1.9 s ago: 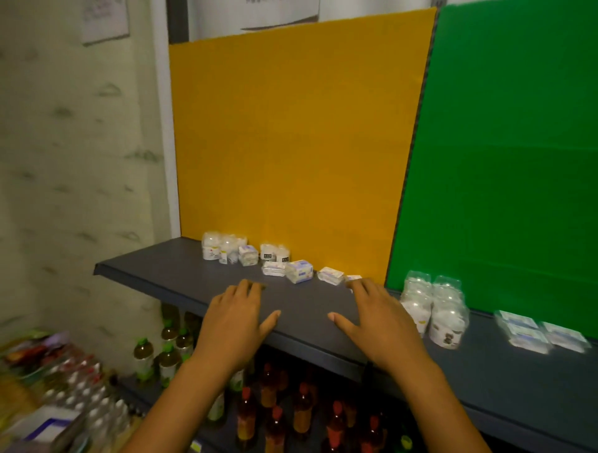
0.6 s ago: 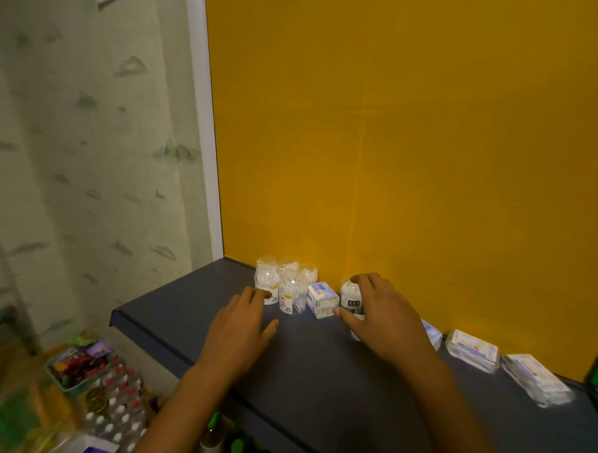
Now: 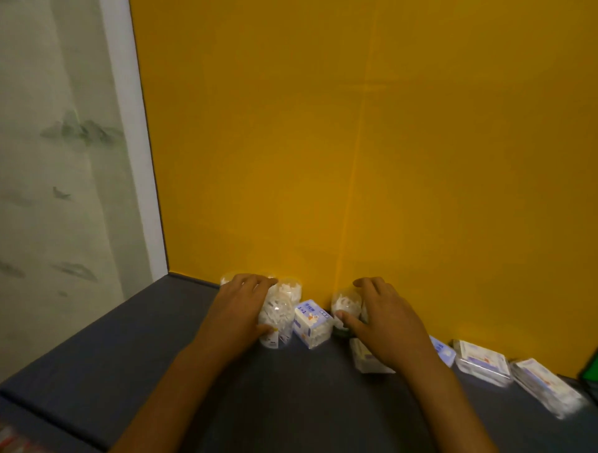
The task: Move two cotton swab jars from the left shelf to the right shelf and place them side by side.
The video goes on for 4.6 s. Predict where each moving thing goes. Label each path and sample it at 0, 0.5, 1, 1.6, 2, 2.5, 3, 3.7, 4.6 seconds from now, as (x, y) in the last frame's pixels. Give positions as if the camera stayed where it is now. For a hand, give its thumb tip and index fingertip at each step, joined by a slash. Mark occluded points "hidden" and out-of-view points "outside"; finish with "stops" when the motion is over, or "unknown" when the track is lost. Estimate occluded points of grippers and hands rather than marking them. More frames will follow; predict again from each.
large clear swab jar with white and yellow label: (277, 322) (281, 314) (287, 283) (297, 281) (402, 324) outside outside outside outside
small clear swab jar with black label: (375, 314) (375, 314) (376, 312) (391, 305) (530, 370) outside hidden outside outside
left hand: (279, 322)/(277, 273) (290, 317)/(287, 275) (292, 283)/(283, 248) (302, 277)/(293, 237) (420, 325)/(395, 270) outside unknown
right hand: (336, 307)/(352, 279) (356, 310)/(368, 285) (364, 315)/(374, 290) (384, 299)/(399, 277) (526, 355)/(563, 328) outside unknown

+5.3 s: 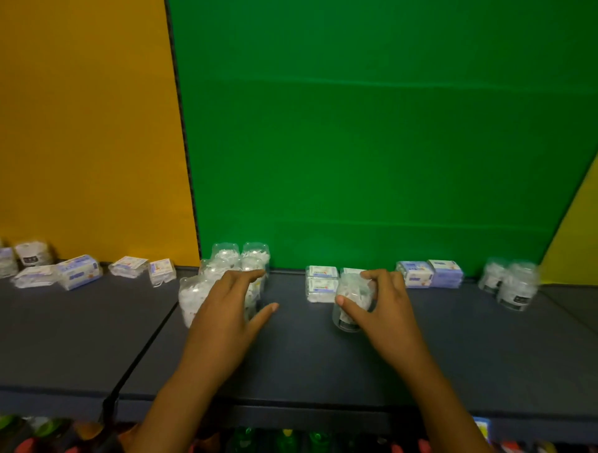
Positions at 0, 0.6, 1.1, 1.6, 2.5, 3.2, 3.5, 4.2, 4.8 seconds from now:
small clear swab jar with black label: (352, 304) (531, 335) (573, 318) (533, 300) (537, 285) (541, 294) (541, 294) hidden hidden
left hand: (277, 305)/(265, 269) (502, 343)/(480, 307) (547, 313)/(522, 286) (512, 276)/(497, 259) (538, 286)/(516, 261) (512, 382)/(458, 336) outside/(299, 443) outside outside
right hand: (338, 298)/(361, 276) (570, 334)/(591, 312) outside (550, 285)/(570, 272) outside/(594, 259) (566, 369)/(531, 304) (456, 435)/(422, 338) outside outside

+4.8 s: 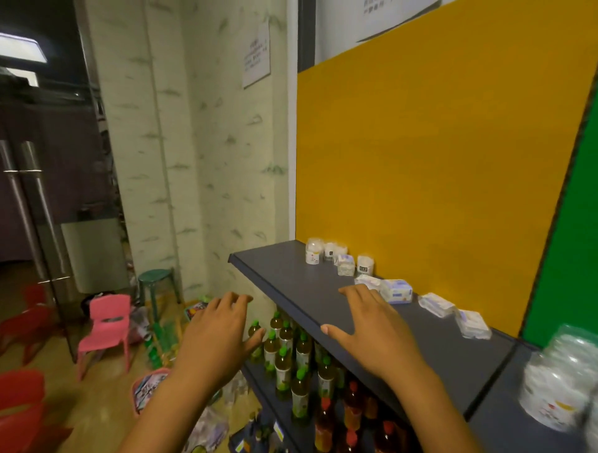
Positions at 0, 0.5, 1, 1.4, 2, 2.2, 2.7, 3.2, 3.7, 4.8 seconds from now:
large clear swab jar with white and yellow label: (314, 251) (314, 251) (314, 251) (314, 251) (312, 251) (316, 254) (310, 240) (306, 236) (300, 233) (318, 275)
small clear swab jar with black label: (340, 253) (340, 253) (340, 253) (340, 253) (340, 253) (340, 253) (340, 253) (338, 253) (328, 237) (363, 320)
left hand: (270, 322)/(256, 289) (264, 286)/(257, 266) (263, 249)/(264, 236) (278, 243)/(281, 231) (307, 246)/(312, 230) (311, 252)/(314, 235) (305, 238)/(304, 225) (302, 233)/(300, 222) (294, 230)/(296, 218) (306, 274)/(323, 254)
right hand: (320, 318)/(336, 282) (300, 282)/(314, 262) (290, 252)/(309, 239) (302, 246)/(318, 237) (323, 238)/(336, 230) (329, 236)/(338, 232) (332, 243)/(340, 236) (328, 247)/(338, 240) (317, 230)/(327, 222) (338, 309)/(354, 291)

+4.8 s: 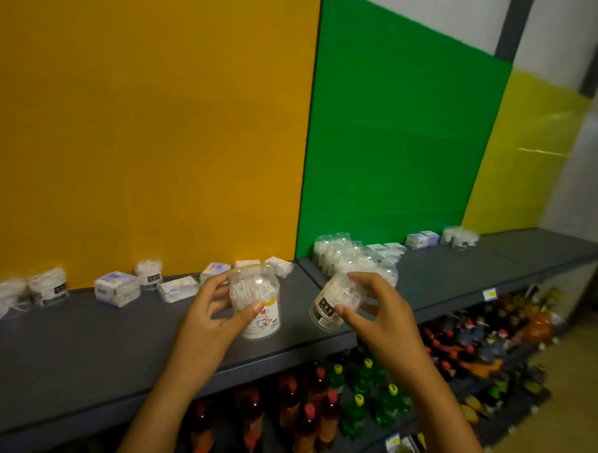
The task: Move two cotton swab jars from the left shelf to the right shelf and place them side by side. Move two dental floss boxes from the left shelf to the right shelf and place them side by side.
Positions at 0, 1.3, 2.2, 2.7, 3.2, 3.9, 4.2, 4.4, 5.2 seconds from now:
large clear swab jar with white and yellow label: (255, 301) (353, 283) (366, 286) stops
small clear swab jar with black label: (336, 302) (395, 249) (442, 251) (464, 241) (482, 233) (484, 231) (482, 240) (481, 240) (509, 234)
left hand: (267, 307)/(244, 271) (368, 281)/(350, 260) (392, 277)/(368, 255) (439, 244)/(428, 231) (452, 237)/(443, 227) (464, 231)/(458, 224) (464, 238)/(456, 230) (465, 239)/(457, 232) (463, 240)/(448, 229)
right hand: (337, 308)/(346, 279) (398, 252)/(399, 233) (441, 256)/(440, 236) (465, 245)/(464, 228) (483, 235)/(485, 221) (484, 235)/(480, 221) (481, 244)/(475, 231) (480, 245)/(473, 232) (477, 234)/(468, 223)

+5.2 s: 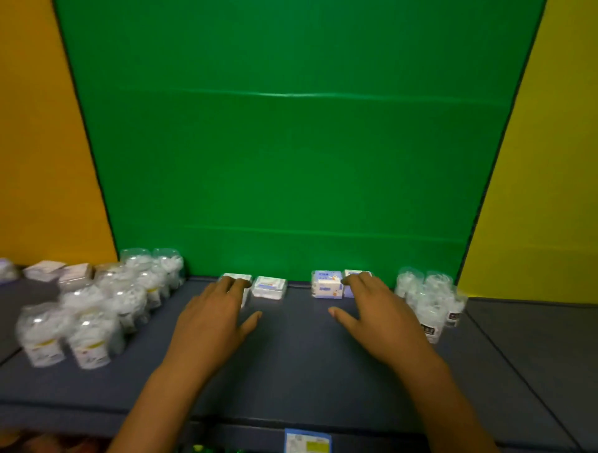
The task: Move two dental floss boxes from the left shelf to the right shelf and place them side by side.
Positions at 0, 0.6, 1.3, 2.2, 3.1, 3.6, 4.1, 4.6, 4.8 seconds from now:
left hand: (264, 307)/(252, 277) outside outside outside outside/(3, 257) outside outside outside outside
right hand: (330, 302)/(340, 274) (0, 366)/(41, 309) outside outside (18, 257)/(39, 246) (21, 259)/(36, 250) (23, 260)/(34, 253) (20, 273)/(44, 252) (14, 274)/(38, 254)

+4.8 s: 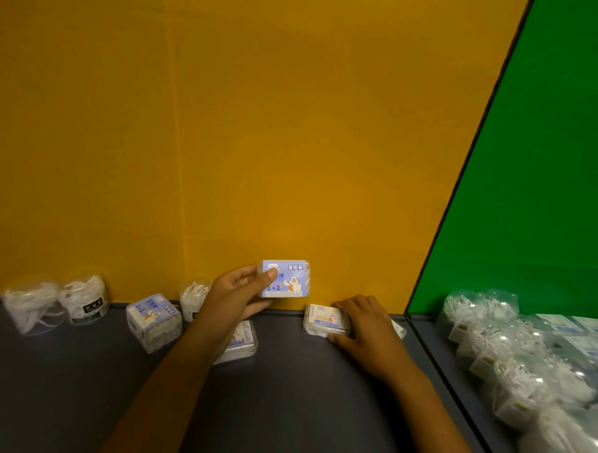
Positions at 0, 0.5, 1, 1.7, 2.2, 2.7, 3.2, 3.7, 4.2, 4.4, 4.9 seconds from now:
thick purple dental floss box: (285, 278) (325, 297) outside outside outside outside outside outside outside outside outside
flat clear dental floss box: (326, 320) (408, 318) outside outside outside outside outside outside stops
left hand: (275, 273)/(273, 266) (310, 292)/(307, 279) outside/(516, 432) outside outside outside outside outside outside outside outside
right hand: (326, 330)/(331, 297) (415, 346)/(427, 302) outside outside outside outside outside outside outside outside outside

